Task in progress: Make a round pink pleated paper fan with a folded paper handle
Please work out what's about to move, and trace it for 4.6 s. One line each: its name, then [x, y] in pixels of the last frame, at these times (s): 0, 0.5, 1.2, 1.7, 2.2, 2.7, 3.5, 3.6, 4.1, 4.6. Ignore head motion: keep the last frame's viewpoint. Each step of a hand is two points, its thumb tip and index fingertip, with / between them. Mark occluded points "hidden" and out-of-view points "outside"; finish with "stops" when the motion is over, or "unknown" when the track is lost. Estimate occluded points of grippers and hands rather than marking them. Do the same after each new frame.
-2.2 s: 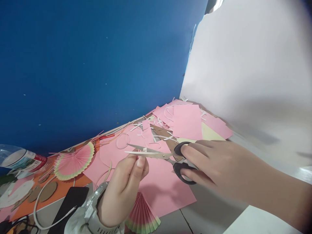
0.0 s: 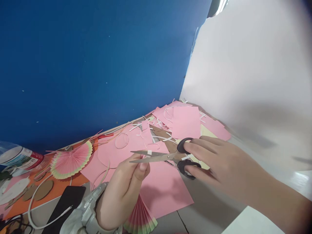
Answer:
black-handled scissors: [170, 157] [170, 157] [170, 157] [171, 156] [178, 143] [168, 156] [166, 156] [166, 156] [167, 155] [170, 154]
folded pink pleated paper with yellow-green edge: [144, 161] [144, 159] [145, 159] [146, 158] [146, 156] [122, 159] [134, 163] [133, 162] [136, 162] [118, 146]
left hand: [140, 167]/[145, 179] [139, 165]/[147, 175] [141, 163]/[146, 172] [144, 161]/[153, 166] [145, 159]/[156, 162] [135, 154]/[135, 148] [146, 160]/[134, 174] [145, 159]/[135, 173] [142, 160]/[143, 168] [131, 144]/[127, 149]
right hand: [187, 159]/[185, 154] [186, 160]/[184, 154] [187, 158]/[187, 158] [189, 158]/[190, 159] [190, 152]/[190, 153] [184, 162]/[182, 156] [181, 160]/[181, 149] [181, 160]/[181, 150] [181, 160]/[182, 150] [185, 161]/[184, 151]

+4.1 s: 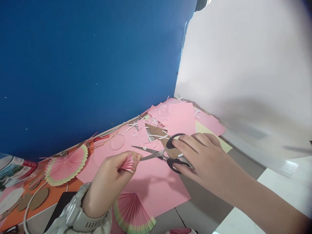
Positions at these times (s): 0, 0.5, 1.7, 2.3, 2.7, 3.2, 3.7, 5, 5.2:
black-handled scissors: [160, 154] [163, 152] [161, 164] [167, 151] [165, 150] [162, 151] stops
folded pink pleated paper with yellow-green edge: [129, 163] [111, 148] [138, 169] [116, 164] [126, 156] [139, 164] [131, 150] [119, 147] [123, 150]
left hand: [136, 160]/[137, 168] [123, 145]/[121, 151] [131, 165]/[145, 165] [131, 155]/[136, 155] [138, 153]/[140, 148] [150, 160]/[155, 154] [140, 154]/[141, 152] [119, 143]/[132, 138] [123, 149]/[137, 148]
right hand: [174, 158]/[175, 147] [178, 158]/[177, 149] [175, 169]/[174, 164] [177, 154]/[173, 153] [169, 148]/[170, 149] [155, 147]/[157, 149] [192, 138]/[194, 144] [158, 131]/[159, 126] [153, 130]/[154, 126]

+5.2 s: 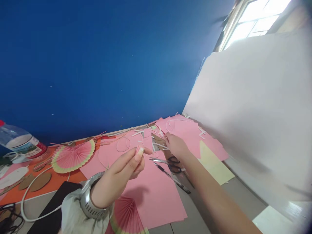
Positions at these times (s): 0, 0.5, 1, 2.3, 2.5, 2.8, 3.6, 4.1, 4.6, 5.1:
folded pink pleated paper with yellow-green edge: [140, 151] [153, 163] [159, 155] [146, 168] [140, 168] [154, 175] [158, 173] stops
left hand: [142, 150]/[152, 152] [154, 167]/[156, 180] [147, 164]/[151, 155] [136, 160]/[153, 158] [134, 164]/[153, 173] [152, 175]/[158, 196] [158, 173]/[155, 196] [156, 174]/[156, 195] [155, 173]/[157, 193] [157, 175]/[156, 195]
right hand: [161, 140]/[161, 137] [158, 155]/[155, 158] [176, 144]/[176, 156] [157, 170]/[156, 177] [163, 170]/[158, 169] [169, 180]/[168, 175] [168, 182]/[168, 178] [169, 181]/[166, 172] [171, 182]/[167, 177] [172, 184]/[167, 178]

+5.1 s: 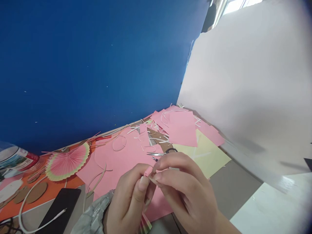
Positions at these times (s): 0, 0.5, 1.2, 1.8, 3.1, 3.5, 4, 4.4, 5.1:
folded pink pleated paper with yellow-green edge: [148, 172] [154, 180] [146, 173] [149, 178] [146, 173] [153, 178] [148, 172] [56, 147] [60, 148]
pink pleated fan section with yellow-green edge: [145, 224] [145, 224] [145, 224] [145, 224] [145, 224] [145, 224] [145, 224] [145, 224] [116, 223]
left hand: [145, 174]/[147, 195] [152, 184]/[160, 194] [143, 175]/[155, 177] [145, 182]/[156, 158] unknown
right hand: [163, 181]/[153, 178] [158, 184]/[154, 170] [172, 159]/[161, 169] [153, 181]/[164, 202] [155, 172]/[158, 191] [159, 178]/[161, 196] [156, 174]/[160, 191] [168, 163]/[173, 175] [131, 231]/[121, 203]

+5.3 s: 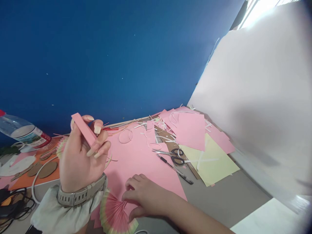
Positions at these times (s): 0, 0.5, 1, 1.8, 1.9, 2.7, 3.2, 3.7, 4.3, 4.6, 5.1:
folded pink pleated paper with yellow-green edge: [85, 130] [88, 130] [88, 129] [79, 129] [80, 129] hidden hidden [149, 161] [149, 169] [153, 176] [149, 153]
pink pleated fan section with yellow-green edge: [116, 213] [108, 221] [99, 230] outside outside [154, 169] [163, 161] [174, 160] [187, 161] [199, 163] hidden
left hand: [82, 121]/[90, 120] [84, 121]/[95, 120] [82, 118]/[94, 121] [75, 117]/[86, 121] [74, 117]/[86, 121] [161, 178]/[157, 147] [154, 167]/[163, 156] [156, 165]/[162, 152] [158, 168]/[163, 161] [162, 173]/[171, 166] [148, 140]/[163, 140]
right hand: [127, 222]/[124, 201] [122, 231]/[106, 200] [107, 229]/[100, 210] [98, 229]/[98, 217] [97, 227]/[97, 218] [166, 165]/[163, 168] [174, 160]/[167, 161] [182, 156]/[176, 156] [196, 158]/[194, 156] [194, 172]/[186, 157] [206, 147]/[200, 152]

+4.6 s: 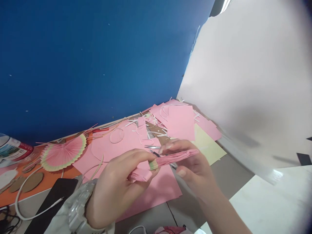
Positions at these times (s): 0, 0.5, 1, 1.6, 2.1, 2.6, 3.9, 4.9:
folded pink pleated paper with yellow-green edge: [140, 174] [134, 152] [131, 153] [122, 145] [124, 145] [127, 150] [126, 149] [128, 151]
pink pleated fan section with yellow-green edge: [173, 158] [191, 144] [150, 189] [144, 170] [145, 161] [159, 152] [128, 191] [138, 194]
left hand: [149, 170]/[156, 161] [132, 138]/[148, 137] [149, 156]/[149, 164] [140, 143]/[138, 152] [126, 135]/[138, 136] [126, 136]/[133, 146] [123, 137]/[129, 146] [126, 138]/[132, 147]
right hand: [176, 166]/[170, 151] [188, 139]/[184, 144] [149, 180]/[140, 192] [151, 167]/[145, 186] [152, 166]/[151, 181] [163, 159]/[161, 174] [141, 186]/[137, 182] [145, 192]/[139, 183]

